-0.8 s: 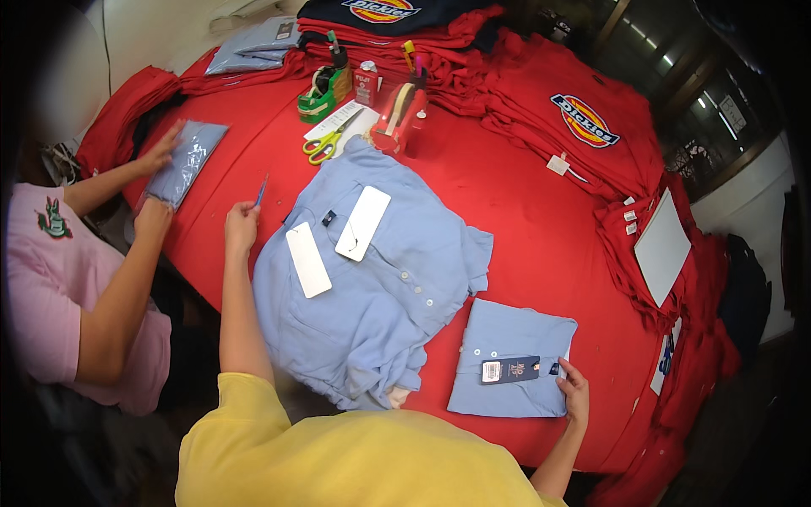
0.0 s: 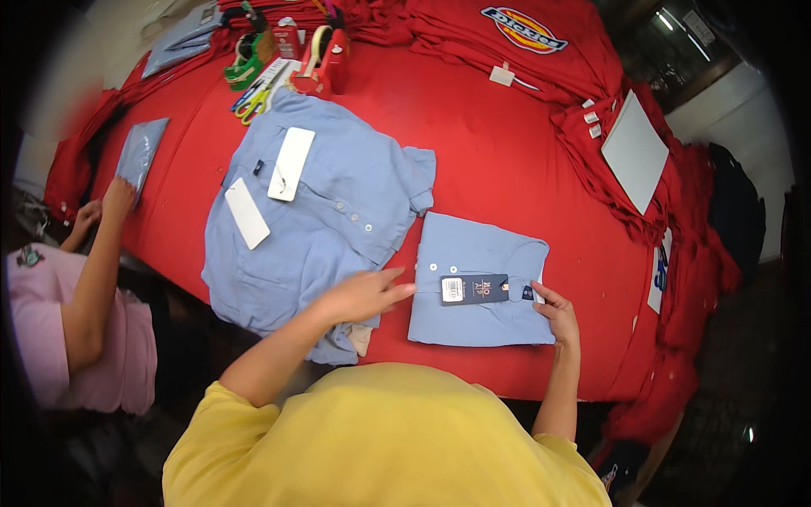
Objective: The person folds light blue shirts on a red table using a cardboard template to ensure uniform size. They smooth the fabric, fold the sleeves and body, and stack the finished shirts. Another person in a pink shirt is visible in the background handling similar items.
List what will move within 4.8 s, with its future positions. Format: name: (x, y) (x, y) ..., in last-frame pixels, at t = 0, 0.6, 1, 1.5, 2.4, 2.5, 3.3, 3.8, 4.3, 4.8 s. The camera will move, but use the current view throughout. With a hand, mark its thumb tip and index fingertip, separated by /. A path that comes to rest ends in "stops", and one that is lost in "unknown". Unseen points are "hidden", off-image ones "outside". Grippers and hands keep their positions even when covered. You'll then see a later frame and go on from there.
folded light blue shirt with dark tag: (482, 281) (363, 212) (198, 177) (202, 172) stops
loose light blue buttoned shirt: (323, 215) (323, 215) (323, 215) (323, 215) (511, 270) (550, 289) (705, 312) (548, 296) (550, 302) (608, 368)
left hand: (417, 291)/(403, 280) (290, 239)/(286, 218) (178, 218)/(161, 217) (246, 269)/(237, 268) (667, 330)/(665, 297) (703, 339)/(705, 314) (421, 225)/(399, 185) (403, 187)/(387, 164) (450, 268)/(468, 242) (473, 353)/(486, 344)
right hand: (534, 310)/(534, 287) (470, 204)/(453, 170) (227, 130)/(218, 122) (395, 148)/(399, 141) (502, 324)/(488, 312) (517, 307)/(501, 298) (743, 323)/(732, 308) (584, 312)/(579, 293) (602, 336)/(605, 322) (689, 425)/(691, 420)

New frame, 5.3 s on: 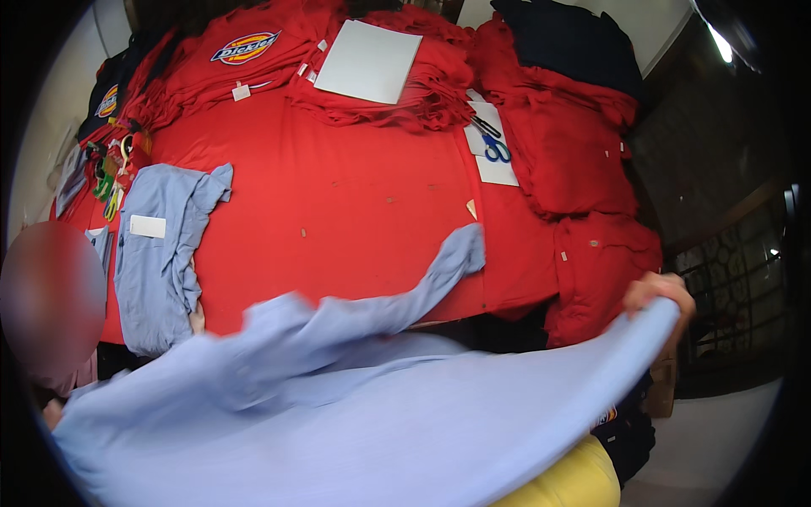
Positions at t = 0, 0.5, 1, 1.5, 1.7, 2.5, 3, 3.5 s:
loose light blue buttoned shirt: (367, 412) (357, 230) (336, 233) (313, 221) (304, 221) (311, 219) (314, 211) (320, 218)
left hand: (181, 403)/(169, 383) (205, 146)/(212, 135) (263, 163)/(259, 148) (225, 184)/(219, 176) (224, 173)/(217, 173) (223, 178)/(222, 180) (238, 176)/(236, 165) (256, 161)/(247, 145)
right hand: (647, 309)/(649, 285) (500, 116)/(501, 118) (427, 166)/(444, 151) (364, 166)/(363, 153) (272, 175)/(270, 159) (278, 170)/(281, 145) (423, 148)/(420, 139) (444, 148)/(454, 136)

